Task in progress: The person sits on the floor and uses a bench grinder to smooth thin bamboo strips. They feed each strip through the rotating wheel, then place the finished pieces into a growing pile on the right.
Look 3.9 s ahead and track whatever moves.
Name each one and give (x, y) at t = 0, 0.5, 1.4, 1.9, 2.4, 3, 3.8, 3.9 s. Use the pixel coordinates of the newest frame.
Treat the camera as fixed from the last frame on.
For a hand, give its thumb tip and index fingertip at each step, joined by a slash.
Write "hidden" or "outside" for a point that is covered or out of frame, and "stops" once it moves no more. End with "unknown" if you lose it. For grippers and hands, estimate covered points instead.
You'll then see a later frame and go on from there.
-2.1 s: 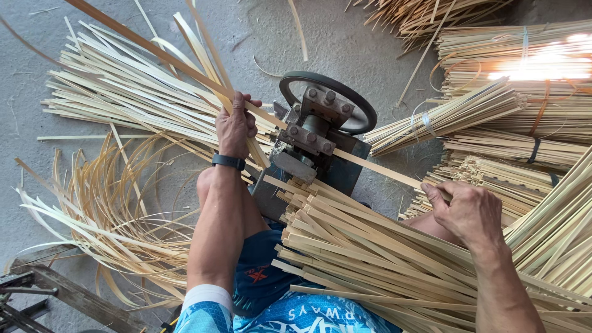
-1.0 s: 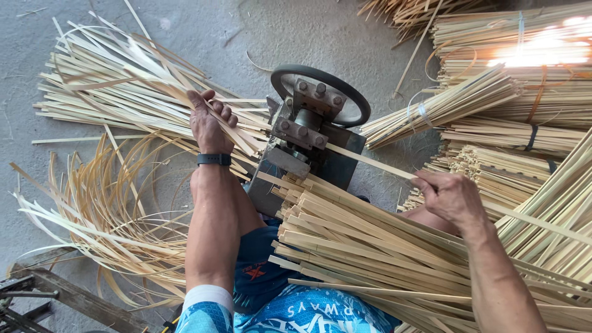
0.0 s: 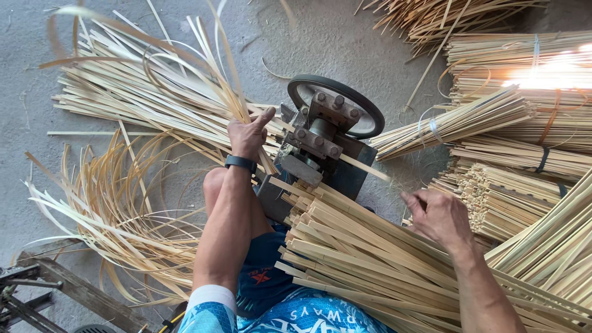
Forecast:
bunch of thin bamboo shavings: (220, 91) (196, 81) (207, 81) (216, 81) (217, 79) (181, 78) (199, 78) (203, 79)
flat bamboo strip: hidden hidden (477, 215) (361, 167) (212, 83) hidden hidden hidden
flat bamboo strip: hidden hidden hidden hidden hidden (491, 222) (475, 210) (466, 205)
left hand: (269, 106)/(259, 109) (233, 96)/(236, 97) (252, 103)/(253, 101) (253, 102)/(262, 107) (251, 100)/(261, 105) (220, 98)/(237, 101) (245, 102)/(247, 103) (246, 102)/(249, 103)
right hand: (402, 203)/(409, 208) (405, 289)/(403, 273) (424, 200)/(430, 192) (425, 197)/(439, 209) (416, 244)/(412, 239) (484, 230)/(491, 221) (430, 203)/(435, 194) (429, 204)/(434, 193)

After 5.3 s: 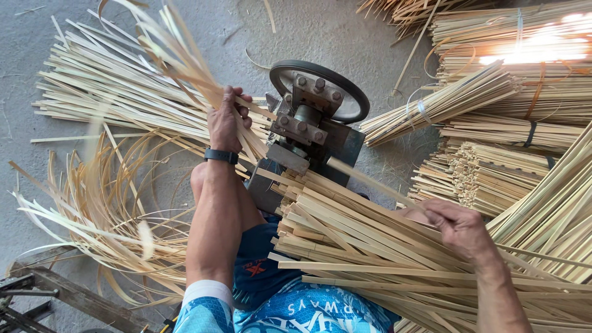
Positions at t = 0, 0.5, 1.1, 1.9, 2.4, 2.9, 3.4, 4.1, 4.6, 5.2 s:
bunch of thin bamboo shavings: (194, 67) (170, 86) (192, 77) (193, 74) (182, 71) (175, 86) (196, 80) (191, 77) (163, 87) (180, 77)
flat bamboo strip: (453, 225) (467, 205) (437, 183) (206, 82) (161, 61) hidden hidden hidden hidden hidden
flat bamboo strip: hidden hidden hidden hidden (469, 215) (475, 199) (401, 175) (161, 59) hidden hidden
left hand: (226, 88)/(239, 91) (206, 92)/(220, 93) (240, 98)/(239, 97) (235, 91)/(245, 95) (221, 86)/(234, 91) (201, 89)/(221, 96) (243, 96)/(247, 103) (233, 92)/(240, 94) (197, 90)/(215, 92) (215, 91)/(226, 98)
right hand: (427, 212)/(420, 211) (434, 192)/(431, 186) (395, 177)/(397, 169) (412, 204)/(413, 204) (445, 213)/(440, 208) (448, 194)/(450, 186) (408, 185)/(420, 182) (405, 220)/(403, 219) (458, 196)/(457, 187) (452, 206)/(451, 199)

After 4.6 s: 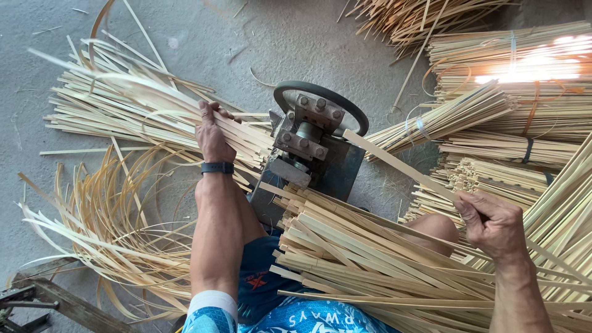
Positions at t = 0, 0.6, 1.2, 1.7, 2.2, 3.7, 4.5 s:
bunch of thin bamboo shavings: (168, 100) (185, 90) (192, 86) (193, 88) (193, 88) (202, 86) (188, 82)
flat bamboo strip: (476, 211) (473, 222) (419, 187) (255, 124) (166, 80) hidden hidden
flat bamboo strip: hidden hidden hidden hidden hidden (332, 156) (172, 84)
left hand: (201, 102)/(218, 104) (218, 103)/(228, 109) (244, 112)/(241, 110) (236, 107)/(244, 112) (235, 106)/(244, 110) (238, 101)/(245, 105) (218, 95)/(228, 99)
right hand: (456, 205)/(456, 196) (450, 215)/(449, 208) (406, 188)/(410, 189) (424, 199)/(433, 203) (410, 266)/(414, 260) (411, 191)/(423, 187) (406, 217)/(404, 212)

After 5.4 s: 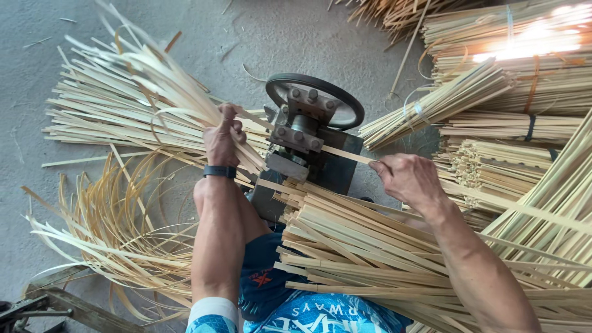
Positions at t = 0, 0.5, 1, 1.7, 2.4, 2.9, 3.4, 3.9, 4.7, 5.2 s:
bunch of thin bamboo shavings: (185, 88) (187, 84) (188, 85) (167, 98) (185, 91) (187, 90) (179, 88) (167, 98) (167, 101) (182, 91)
flat bamboo strip: (426, 179) (228, 108) (137, 72) hidden hidden hidden hidden hidden hidden hidden
flat bamboo strip: hidden hidden hidden (467, 191) (416, 179) (228, 108) (154, 78) hidden hidden hidden
flat bamboo strip: hidden hidden hidden hidden (495, 227) (495, 227) (489, 233) (463, 211) (470, 189) (384, 177)
left hand: (227, 106)/(227, 108) (229, 104)/(237, 107) (225, 103)/(231, 105) (203, 102)/(212, 102) (233, 105)/(238, 108) (234, 104)/(245, 111) (223, 102)/(234, 109) (206, 105)/(213, 105) (206, 106)/(212, 110) (230, 106)/(230, 107)
right hand: (373, 169)/(383, 173) (394, 172)/(408, 183) (410, 225)/(410, 223) (459, 191)/(460, 193) (432, 182)/(446, 197) (402, 186)/(411, 172) (416, 248)/(418, 244) (469, 217)/(465, 211) (452, 192)/(463, 182) (410, 182)/(425, 180)

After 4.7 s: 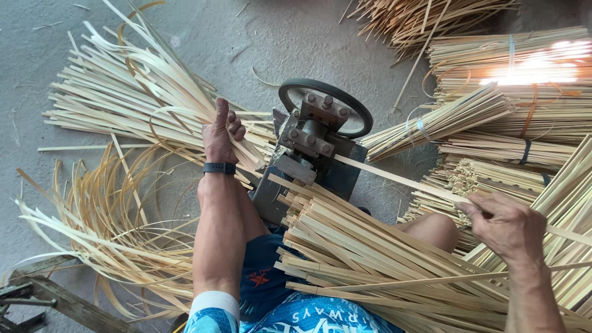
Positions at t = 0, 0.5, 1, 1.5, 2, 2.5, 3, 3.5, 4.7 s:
bunch of thin bamboo shavings: (183, 93) (199, 84) (201, 87) (194, 80) (171, 91) (190, 80) (205, 87) (205, 87) (176, 90)
flat bamboo strip: (481, 205) (410, 187) (240, 110) (165, 72) hidden hidden hidden hidden hidden
flat bamboo strip: (472, 277) (472, 277) (472, 277) (466, 283) (486, 226) (470, 209) (368, 170) (171, 67) hidden
left hand: (222, 100)/(227, 106) (245, 103)/(244, 104) (247, 102)/(254, 108) (236, 100)/(239, 104) (208, 100)/(218, 100) (234, 105)/(233, 104) (247, 103)/(256, 110) (248, 103)/(252, 106) (213, 102)/(222, 105)
right hand: (456, 207)/(467, 198) (416, 194)/(430, 193) (415, 203)/(423, 196) (444, 292)/(449, 285) (489, 230)/(493, 217) (446, 206)/(449, 207) (446, 195)/(467, 214) (410, 242)/(406, 233) (495, 218)/(504, 221)

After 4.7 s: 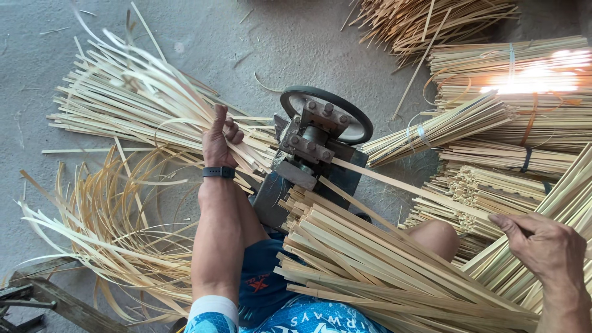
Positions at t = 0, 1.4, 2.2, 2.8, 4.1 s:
bunch of thin bamboo shavings: (180, 94) (191, 94) (14, 261) (101, 284) (119, 244)
flat bamboo strip: (486, 216) (177, 80) hidden hidden hidden
flat bamboo strip: (407, 239) (417, 246) (382, 227) (385, 224) (475, 219)
left hand: (216, 107)/(225, 109) (237, 105)/(238, 105) (98, 268)/(100, 266) (192, 309)/(179, 331) (202, 183)/(191, 179)
right hand: (496, 222)/(505, 226) (434, 244)/(433, 243) (375, 227)/(383, 223) (367, 217)/(376, 216) (480, 228)/(486, 227)

